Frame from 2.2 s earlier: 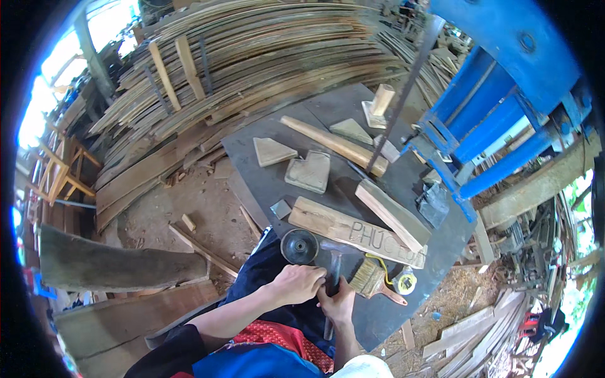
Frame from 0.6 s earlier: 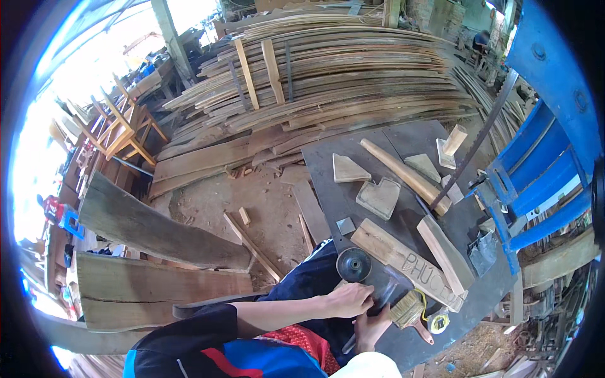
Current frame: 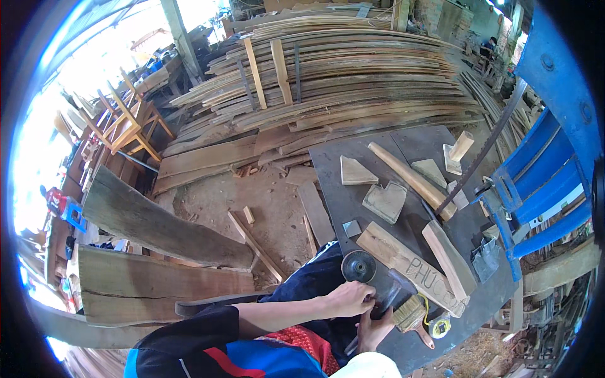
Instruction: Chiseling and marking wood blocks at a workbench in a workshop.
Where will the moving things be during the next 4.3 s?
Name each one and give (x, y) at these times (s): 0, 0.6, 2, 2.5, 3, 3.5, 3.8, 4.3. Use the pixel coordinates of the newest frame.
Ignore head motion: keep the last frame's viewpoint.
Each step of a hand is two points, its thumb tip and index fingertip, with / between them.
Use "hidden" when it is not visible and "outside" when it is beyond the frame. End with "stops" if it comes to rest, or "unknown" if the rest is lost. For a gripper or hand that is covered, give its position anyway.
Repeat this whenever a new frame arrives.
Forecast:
left hand: (372, 303)/(366, 300) (368, 307)/(366, 301) (367, 308)/(371, 301) (362, 312)/(371, 305) (368, 283)/(369, 278) (352, 215)/(348, 212) (359, 213)/(357, 207) (373, 302)/(374, 296)

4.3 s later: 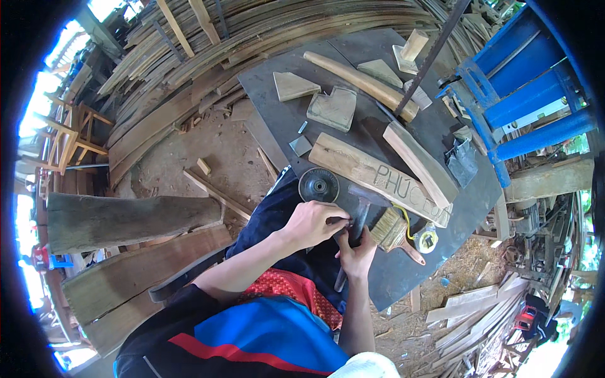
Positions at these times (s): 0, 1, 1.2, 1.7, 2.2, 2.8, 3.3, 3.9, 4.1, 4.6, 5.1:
metal hammer with dark handle: (358, 225) (359, 222) (359, 222) (358, 222) (359, 222) (378, 206) (366, 217) (372, 196) (375, 193) (369, 192) (370, 188)
thin steel nail: (347, 221) (340, 157) (341, 160) stops
left hand: (345, 225)/(345, 218) (339, 161)/(336, 157) (341, 163)/(338, 160) stops
right hand: (343, 231)/(348, 235) (343, 226)/(348, 224) (344, 227)/(348, 226) (344, 226)/(349, 224) (347, 225)/(351, 223) (375, 213)/(375, 220) (367, 221)/(362, 233) (369, 201)/(376, 216) (372, 200)/(375, 209) (367, 199)/(374, 212) (368, 197)/(375, 209)

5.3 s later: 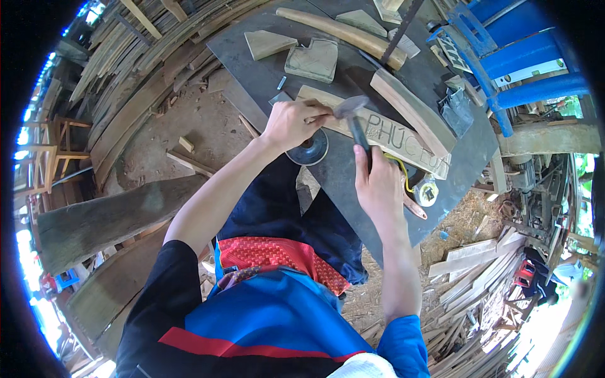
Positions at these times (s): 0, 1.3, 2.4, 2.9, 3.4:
metal hammer with dark handle: (361, 141) (376, 142) (371, 160) (369, 182) (370, 185)
left hand: (329, 119)/(329, 112) (331, 120)/(330, 113) (318, 103)/(326, 88) (322, 143)/(319, 137) (317, 122)/(315, 116)
right hand: (360, 150)/(368, 163) (364, 151)/(374, 167) (363, 168)/(370, 179) (371, 183)/(357, 195) (373, 186)/(357, 198)

